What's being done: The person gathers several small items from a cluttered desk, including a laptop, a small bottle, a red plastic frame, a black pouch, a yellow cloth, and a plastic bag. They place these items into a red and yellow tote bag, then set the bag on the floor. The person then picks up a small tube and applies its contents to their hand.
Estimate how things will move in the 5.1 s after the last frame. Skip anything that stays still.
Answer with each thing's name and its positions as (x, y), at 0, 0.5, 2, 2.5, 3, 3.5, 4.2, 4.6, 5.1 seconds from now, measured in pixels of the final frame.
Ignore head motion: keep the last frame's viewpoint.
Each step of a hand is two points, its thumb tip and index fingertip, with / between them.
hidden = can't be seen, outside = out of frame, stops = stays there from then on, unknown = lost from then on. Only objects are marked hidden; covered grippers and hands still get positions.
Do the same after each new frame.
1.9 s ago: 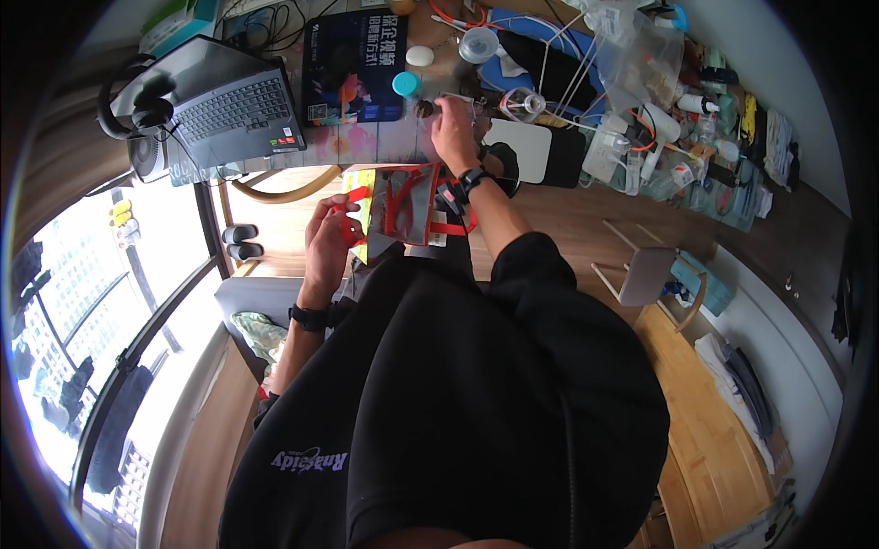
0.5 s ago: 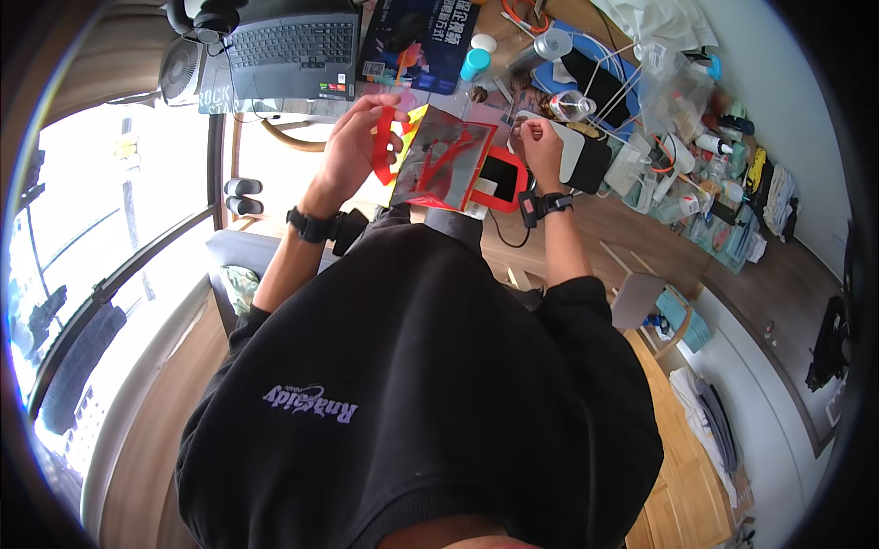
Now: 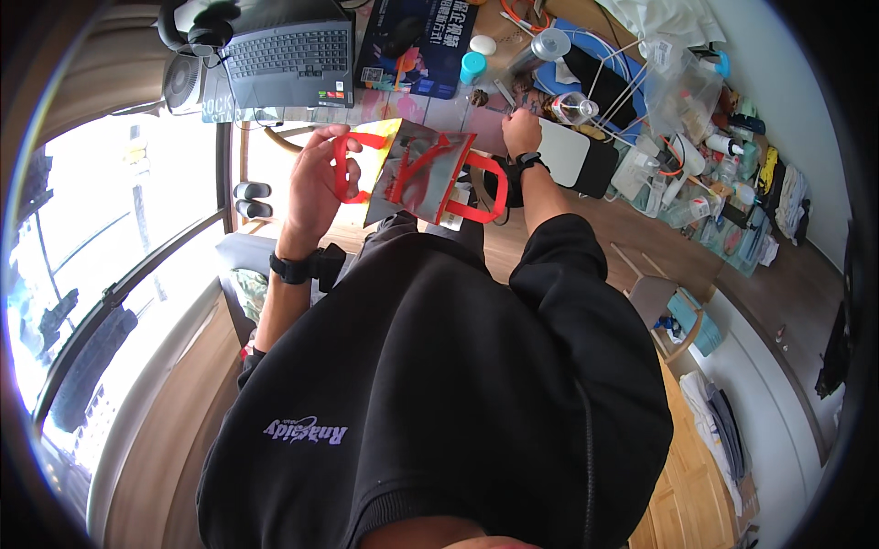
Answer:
red and yellow tote bag: (416, 173) (414, 174) (413, 181) (446, 190) (444, 201) (427, 208) (393, 232) (389, 253) (395, 300)
black pouch with silver tablet: (570, 158) (570, 158) (570, 158) (575, 170) (592, 209) (512, 230) (435, 237) (427, 256) (401, 316)
left hand: (326, 142)/(347, 130) (332, 143)/(353, 135) (341, 158)/(357, 156) (379, 166)/(391, 162) (387, 174)/(400, 167) (370, 175)/(389, 170) (401, 204)/(388, 168) (421, 228)/(401, 172) (396, 249)/(395, 218)
right hand: (504, 117)/(513, 120) (492, 125)/(498, 128) (577, 183)/(573, 188) (579, 182)/(582, 177) (592, 211)/(598, 205) (508, 229)/(521, 218) (434, 246)/(445, 232) (441, 263)/(451, 254) (406, 338)/(437, 283)

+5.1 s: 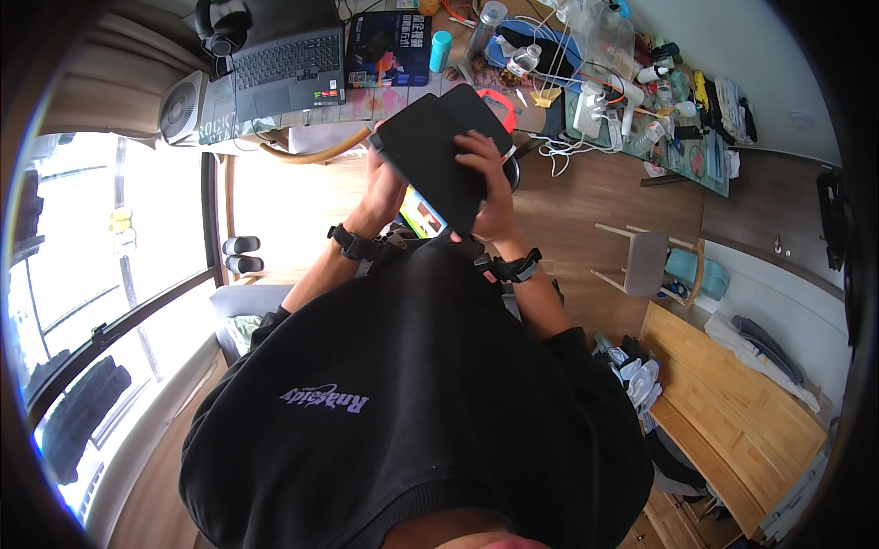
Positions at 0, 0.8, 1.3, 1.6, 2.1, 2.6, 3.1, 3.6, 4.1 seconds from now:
red and yellow tote bag: (419, 213) (371, 205) (365, 196) (384, 144) (450, 192) (352, 230) (292, 216) (228, 197) hidden
black pouch with silver tablet: (439, 155) (424, 148) (443, 165) (491, 156) (411, 145) (362, 155) (263, 155) (191, 166) (184, 146)
left hand: (414, 153)/(409, 127) (383, 178)/(387, 123) (384, 167)/(386, 134) (365, 147)/(376, 124) (373, 139)/(385, 135) (309, 161)/(332, 158) (250, 189)/(263, 183) (183, 191)/(201, 188) (184, 168)/(192, 170)
right hand: (442, 225)/(461, 155) (512, 139)/(499, 137) (483, 175)/(488, 157) (531, 156)/(536, 145) (462, 137)/(473, 113) (447, 78)/(449, 75) (286, 119)/(284, 117) (213, 162)/(214, 161) (208, 149)/(216, 145)

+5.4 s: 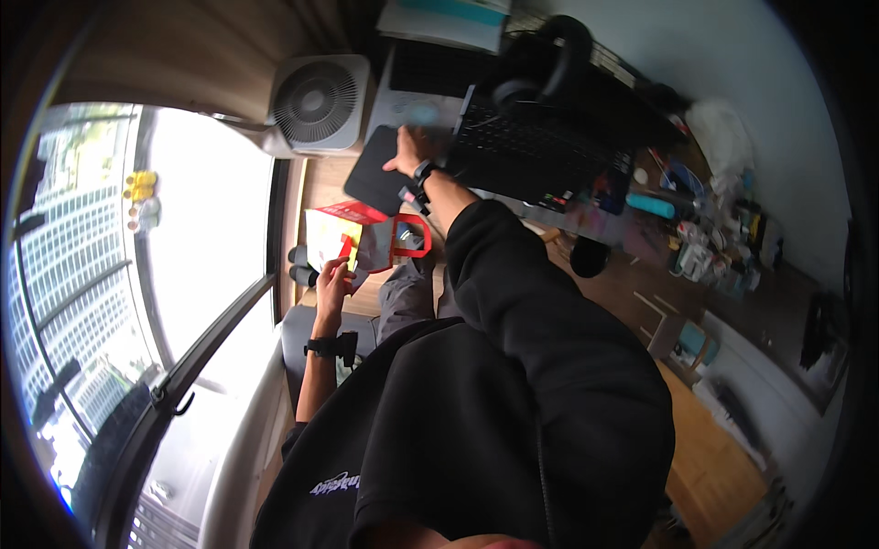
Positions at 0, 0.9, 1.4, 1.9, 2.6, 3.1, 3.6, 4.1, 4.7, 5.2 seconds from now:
red and yellow tote bag: (357, 239) (560, 347) (645, 331) (621, 293) (629, 283) (631, 280) (615, 292) (617, 275) (634, 288) (633, 289)
black pouch with silver tablet: (380, 169) (610, 319) (670, 293) (609, 213) (598, 206) stops
yellow cloth: (676, 241) (676, 241) (676, 241) (676, 241) (676, 241) (676, 241) (676, 241) (676, 241) (679, 276) (648, 253)
left hand: (344, 262)/(348, 257) (595, 331)/(582, 313) (655, 296)/(649, 286) (618, 285)/(611, 292) (621, 278)/(614, 284) (622, 295)/(618, 298) (602, 302)/(600, 305) (608, 302)/(605, 300) (623, 297)/(622, 296) (619, 297)/(615, 296)
right hand: (387, 168)/(402, 132) (640, 302)/(640, 284) (669, 319)/(660, 302) (612, 225)/(609, 219) (612, 242)/(608, 241) (651, 238)/(656, 233) (655, 273)/(654, 268) (659, 271)/(661, 268) (677, 277)/(677, 279) (653, 256)/(651, 258)

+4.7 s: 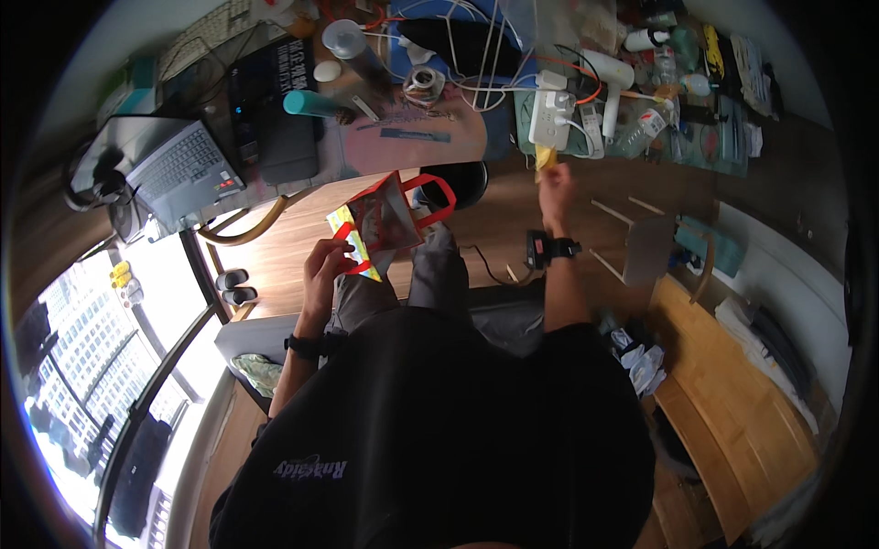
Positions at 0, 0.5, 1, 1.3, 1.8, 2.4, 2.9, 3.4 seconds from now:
red and yellow tote bag: (378, 224) (374, 226) (347, 235) (348, 238) (376, 223) (401, 225) (425, 223) (471, 212)
yellow cloth: (545, 159) (422, 154) (307, 147) stops
left hand: (337, 248)/(346, 245) (327, 252)/(336, 249) (314, 266)/(323, 260) (315, 263)/(323, 257) (326, 250)/(335, 244) (349, 227)/(358, 222) (361, 228)/(371, 221) (407, 228)/(411, 220)
right hand: (546, 164)/(551, 166) (425, 154)/(430, 158) (384, 154)/(384, 150) (444, 115)/(463, 91) (421, 104)/(439, 73) (527, 191)/(527, 186) (603, 153)/(607, 147) (593, 117)/(593, 114)

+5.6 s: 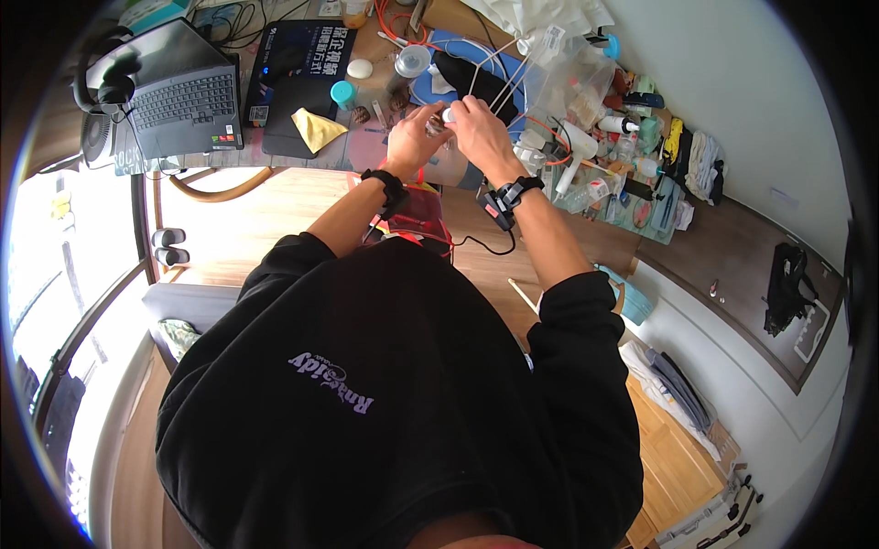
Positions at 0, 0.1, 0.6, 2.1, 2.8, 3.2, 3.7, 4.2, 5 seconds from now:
red and yellow tote bag: (413, 215) (414, 217) (410, 216) (411, 216) (411, 216) (410, 214) (413, 216) (395, 237) (448, 235)
clear plastic bottle with dark contents: (435, 124) (436, 125) (436, 125) (437, 126) (438, 125) (433, 124) (438, 126) (512, 231) (440, 232)
small white bottle cap: (448, 115) (445, 115) (449, 120) (452, 120) (453, 113) (449, 113) (453, 114) (551, 241) hidden
left hand: (450, 134)/(442, 107) (452, 134)/(444, 106) (452, 135)/(445, 104) (454, 135)/(444, 108) (451, 135)/(444, 106) (448, 132)/(441, 105) (443, 136)/(435, 107) (385, 207)/(374, 202) (439, 258)/(428, 258)
right hand: (450, 123)/(458, 113) (461, 126)/(446, 112) (455, 126)/(452, 118) (456, 133)/(446, 112) (442, 120)/(465, 113) (439, 113)/(466, 124) (446, 110)/(465, 117) (539, 234)/(541, 226) (429, 232)/(438, 222)

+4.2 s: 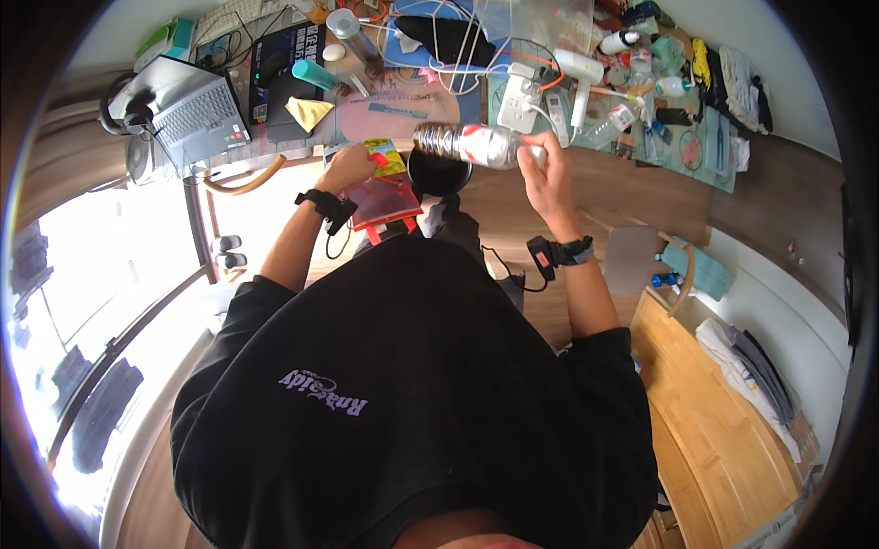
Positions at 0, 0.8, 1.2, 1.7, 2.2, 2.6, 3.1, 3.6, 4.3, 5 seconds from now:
red and yellow tote bag: (382, 189) (439, 183) (465, 169) (442, 170) (440, 169) (451, 168) (444, 168) (441, 175) stops
clear plastic bottle with dark contents: (477, 144) (451, 190) hidden hidden hidden hidden (448, 173) hidden hidden hidden
small white bottle cap: (540, 155) hidden hidden hidden hidden hidden (447, 171) hidden hidden hidden
left hand: (375, 166)/(367, 164) (445, 212)/(436, 215) (465, 198)/(457, 197) (424, 184)/(422, 195) (439, 209)/(415, 176) (455, 200)/(449, 192) (427, 190)/(424, 191) (410, 201)/(407, 197) (394, 145)/(392, 138) (424, 113)/(428, 102)
right hand: (519, 147)/(525, 141) (442, 193)/(453, 183) (469, 184)/(478, 181) (448, 173)/(452, 166) (449, 173)/(453, 170) (455, 168)/(466, 164) (449, 175)/(453, 167) (467, 190)/(466, 191) (518, 154)/(514, 153) (439, 119)/(447, 120)

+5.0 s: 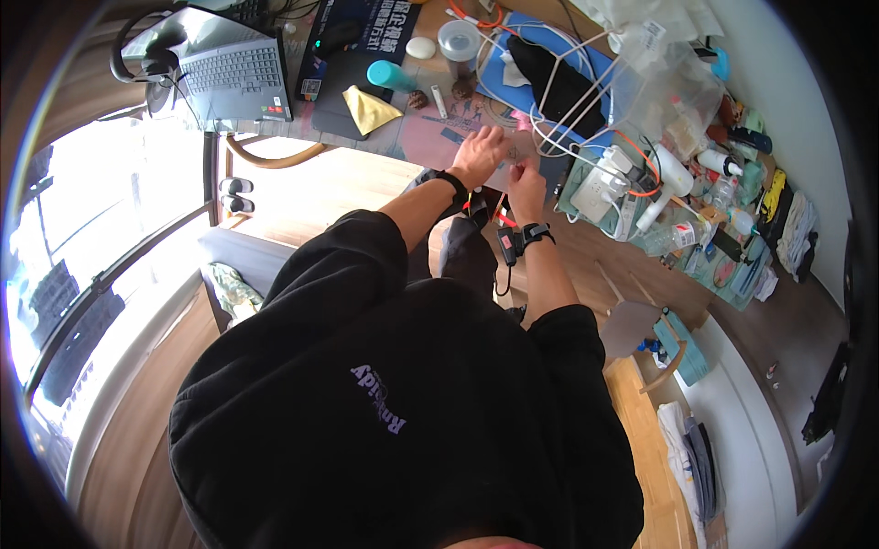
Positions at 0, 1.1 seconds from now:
yellow cloth: (368, 110) (390, 141)
left hand: (498, 154)/(507, 143) (381, 158)/(386, 152)
right hand: (511, 166)/(519, 169) (422, 133)/(422, 131)

